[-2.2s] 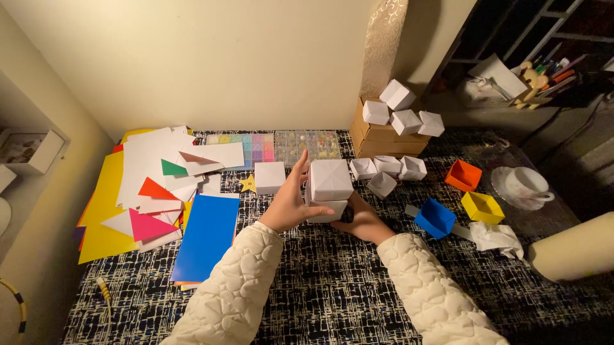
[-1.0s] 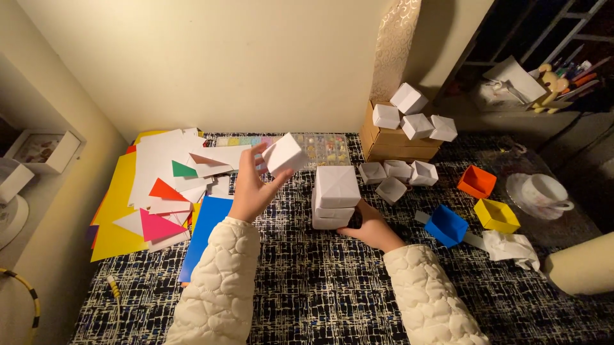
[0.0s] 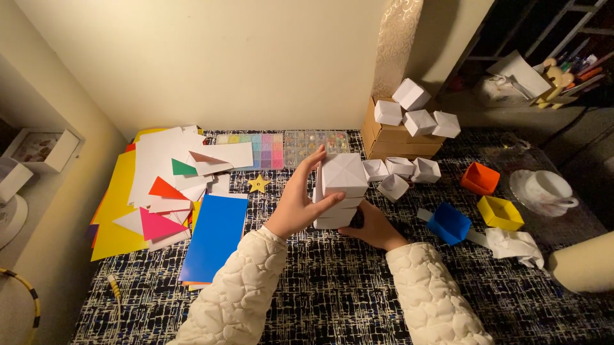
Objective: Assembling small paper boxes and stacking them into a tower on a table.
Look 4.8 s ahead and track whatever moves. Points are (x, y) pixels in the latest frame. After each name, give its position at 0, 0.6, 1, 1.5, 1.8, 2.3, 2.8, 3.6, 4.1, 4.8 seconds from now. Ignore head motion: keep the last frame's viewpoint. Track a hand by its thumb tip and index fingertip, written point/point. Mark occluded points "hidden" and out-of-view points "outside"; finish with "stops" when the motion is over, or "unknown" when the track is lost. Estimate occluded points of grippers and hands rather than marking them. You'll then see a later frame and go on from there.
left hand: (345, 196)/(326, 154) (338, 207)/(324, 152) (340, 200)/(322, 154) (343, 206)/(317, 150) (304, 178)/(302, 149) (314, 188)/(318, 157) (315, 187)/(318, 157) (286, 182)/(290, 162) (299, 189)/(313, 171) (299, 189)/(313, 172)
right hand: (335, 228)/(344, 196) (336, 228)/(347, 195) (335, 227)/(345, 197) (334, 229)/(346, 194) (393, 207)/(401, 163) (365, 207)/(367, 169) (364, 205)/(364, 171) (375, 196)/(368, 174) (357, 202)/(351, 185) (355, 203)/(346, 185)

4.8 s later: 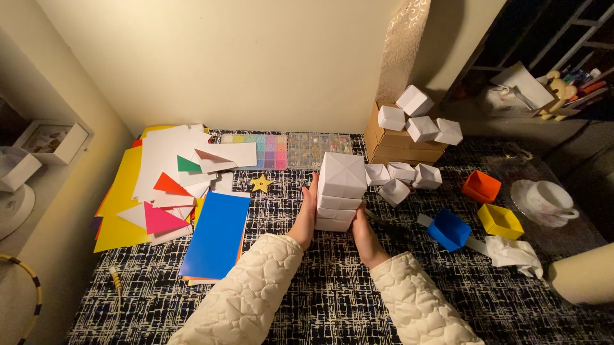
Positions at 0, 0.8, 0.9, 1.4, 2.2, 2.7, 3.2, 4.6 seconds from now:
left hand: (302, 188)/(316, 172) (300, 186)/(312, 169) (297, 182)/(307, 165) (321, 240)/(302, 179) (326, 229)/(313, 188) stops
right hand: (356, 204)/(348, 186) (361, 205)/(353, 190) (365, 204)/(356, 187) (336, 237)/(358, 181) (337, 232)/(351, 191) stops

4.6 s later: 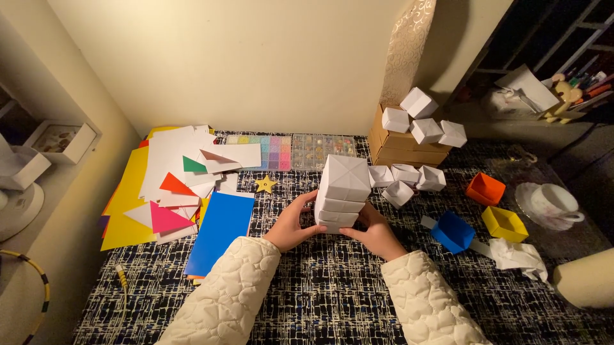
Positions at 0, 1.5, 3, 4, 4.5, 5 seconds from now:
right hand: (339, 231)/(352, 193) (339, 230)/(351, 195) (342, 229)/(351, 194) (341, 232)/(355, 186) (351, 199)/(339, 168) (342, 203)/(331, 179)

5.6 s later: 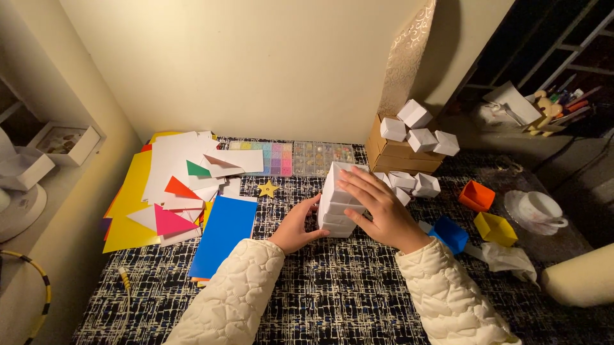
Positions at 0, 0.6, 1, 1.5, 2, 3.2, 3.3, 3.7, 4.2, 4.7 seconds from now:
white paper box: (343, 182) (351, 182) (351, 182) (350, 181) (353, 183) (353, 179) (351, 179) (352, 179) (347, 172) (351, 170)
left hand: (329, 234)/(319, 194) (330, 238)/(315, 194) (329, 239)/(315, 196) (330, 238)/(316, 197) (333, 237)/(319, 195) (333, 232)/(317, 193) (332, 232)/(316, 193) (332, 231)/(317, 193) (330, 225)/(319, 193) (312, 210)/(313, 195)
right hand: (345, 210)/(336, 184) (380, 196)/(377, 162) (368, 225)/(359, 193) (344, 237)/(355, 195) (343, 237)/(356, 196) (342, 232)/(354, 193) (339, 233)/(351, 196) (338, 233)/(350, 197) (343, 227)/(348, 198) (369, 215)/(351, 199)

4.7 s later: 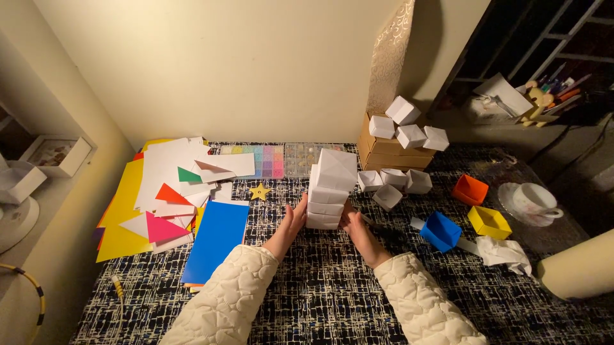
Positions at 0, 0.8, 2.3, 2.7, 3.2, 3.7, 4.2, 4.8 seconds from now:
white paper box: (337, 170) (341, 165) (480, 144) (501, 149) (495, 159) (492, 163) (490, 166) (494, 162)
stack of white paper boxes: (325, 203) (330, 200) (458, 179) (477, 181) (471, 189) (471, 192) (466, 195) (476, 191)
left hand: (302, 211)/(303, 196) (292, 201)/(312, 186) (434, 165)/(442, 160) (456, 168)/(457, 165) (457, 174)/(455, 172) (467, 174)/(464, 172) (461, 181)/(455, 178) (463, 168)/(461, 160)
right hand: (358, 213)/(342, 198) (363, 210)/(348, 195) (506, 187)/(474, 171) (524, 186)/(495, 172) (511, 198)/(488, 185) (503, 203)/(487, 191) (503, 210)/(490, 202) (542, 182)/(523, 161)

